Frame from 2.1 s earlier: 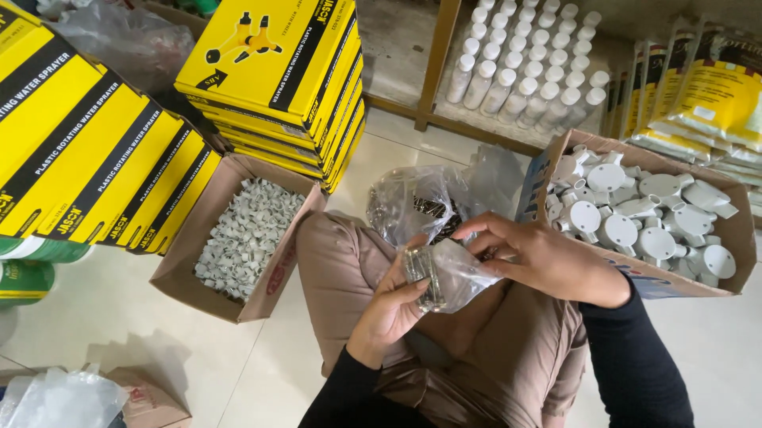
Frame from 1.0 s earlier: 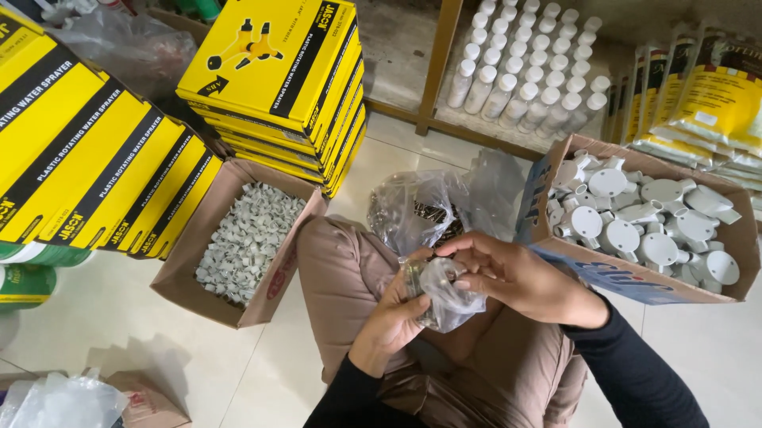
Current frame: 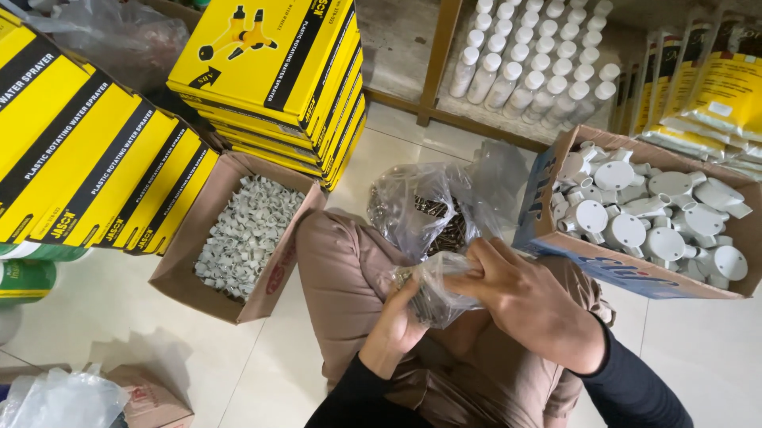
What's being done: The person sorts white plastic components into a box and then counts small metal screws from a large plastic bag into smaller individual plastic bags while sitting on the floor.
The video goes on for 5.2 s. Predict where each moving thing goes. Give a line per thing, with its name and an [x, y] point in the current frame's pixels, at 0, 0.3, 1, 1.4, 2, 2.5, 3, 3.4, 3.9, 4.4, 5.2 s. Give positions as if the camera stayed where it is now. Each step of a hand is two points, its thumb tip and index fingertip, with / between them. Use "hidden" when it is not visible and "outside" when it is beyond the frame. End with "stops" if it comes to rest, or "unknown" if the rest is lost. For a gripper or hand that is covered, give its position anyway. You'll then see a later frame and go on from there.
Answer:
small clear plastic bag of screws: [436, 291] [438, 291] [430, 268] [423, 278] [424, 300] [416, 291] [434, 280] [435, 278] [449, 290] [447, 288] [439, 283]
pinch of long metal screws: hidden hidden hidden hidden hidden hidden [455, 245] [522, 244] [470, 272] hidden hidden
left hand: [418, 276]/[436, 265] [416, 275]/[435, 270] [406, 270]/[428, 255] [400, 280]/[405, 267] [408, 293]/[409, 277] [398, 285]/[403, 267] [409, 270]/[412, 254] [409, 268]/[411, 250] [422, 278]/[417, 265] [425, 279]/[421, 265] [421, 271]/[418, 256]
right hand: [500, 274]/[446, 283] [495, 277]/[440, 271] [447, 273]/[461, 273] [495, 215]/[490, 215] [456, 256]/[451, 241] [452, 249]/[455, 237] [456, 247]/[453, 238] [543, 255]/[537, 236] [505, 284]/[475, 274] [486, 283]/[461, 265] [476, 309]/[482, 295]

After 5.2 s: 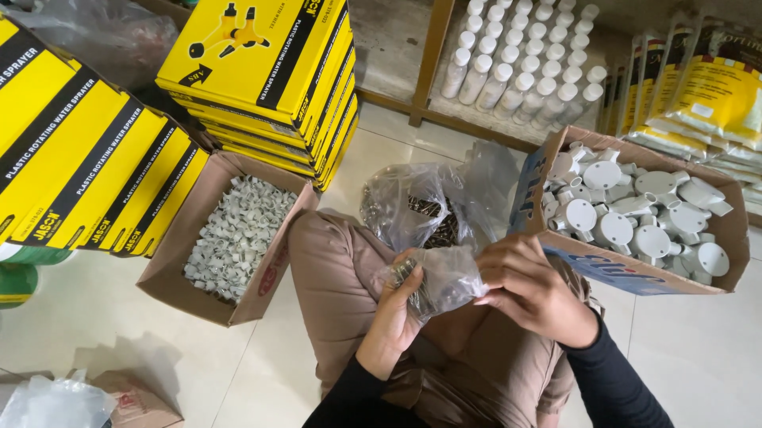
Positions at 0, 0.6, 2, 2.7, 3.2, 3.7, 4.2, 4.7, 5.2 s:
small clear plastic bag of screws: [438, 281] [417, 273] [399, 269] [397, 265] [402, 273] [416, 278] [443, 277] [442, 282] [446, 284]
pinch of long metal screws: hidden hidden hidden hidden [455, 232] [467, 242] [518, 247] [503, 262] [481, 269]
left hand: [419, 269]/[415, 254] [395, 270]/[391, 251] [384, 264]/[379, 249] [380, 259]/[379, 245] [384, 267]/[390, 258] [394, 273]/[395, 254] [407, 270]/[412, 247] [408, 270]/[413, 249] [413, 272]/[417, 251]
right hand: [477, 305]/[482, 291] [504, 258]/[498, 232] [446, 243]/[445, 239] [449, 245]/[439, 235] [460, 236]/[457, 228] [472, 240]/[473, 234] [535, 253]/[530, 236] [513, 267]/[503, 252] [493, 281]/[477, 266]

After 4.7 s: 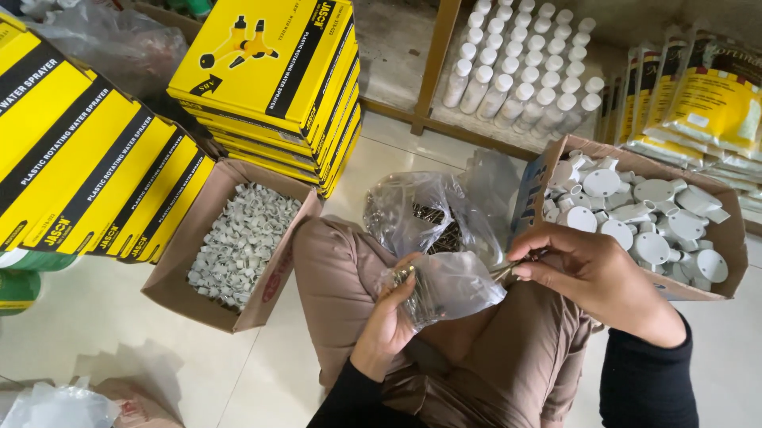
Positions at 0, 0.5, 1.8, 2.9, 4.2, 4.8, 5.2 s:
small clear plastic bag of screws: [448, 289] [453, 291] [428, 279] [415, 299] [433, 281] [460, 296] [460, 304]
pinch of long metal screws: [510, 269] [489, 276] hidden hidden hidden hidden hidden
pinch of long metal screws: hidden hidden hidden hidden [499, 217] [476, 279] hidden
left hand: [413, 277]/[418, 256] [419, 280]/[422, 258] [404, 291]/[411, 265] [407, 294]/[404, 262] [412, 287]/[406, 252] [430, 291]/[429, 271] [429, 295]/[429, 272]
right hand: [520, 274]/[510, 259] [501, 288]/[485, 273] [501, 237]/[482, 220] [445, 218]/[442, 203] [526, 224]/[520, 213] [513, 282]/[474, 275] [493, 324]/[476, 290]

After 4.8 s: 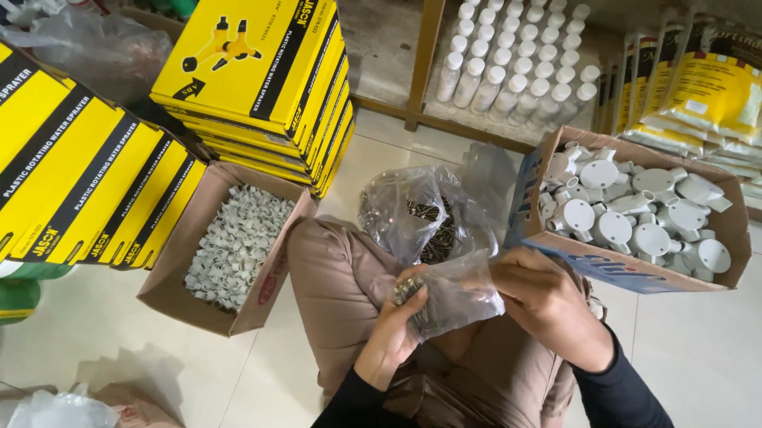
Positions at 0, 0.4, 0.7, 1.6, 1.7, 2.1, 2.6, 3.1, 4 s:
small clear plastic bag of screws: [452, 296] [452, 305] [447, 304] [421, 295] [419, 294] [417, 300] [416, 287] [436, 279] [453, 306]
pinch of long metal screws: hidden hidden hidden hidden hidden hidden [450, 228] [514, 234] hidden
left hand: [423, 291]/[423, 270] [423, 295]/[423, 272] [419, 297]/[421, 273] [408, 290]/[402, 264] [407, 288]/[402, 263] [404, 280]/[404, 267] [397, 281]/[400, 258] [407, 275]/[410, 255] [426, 301]/[428, 270]
right hand: [504, 282]/[464, 276] [483, 326]/[465, 292] [484, 313]/[462, 289] [462, 228]/[457, 210] [458, 226]/[453, 216] [449, 232]/[441, 212] [447, 231]/[446, 218] [536, 247]/[545, 205] [494, 315]/[453, 268]

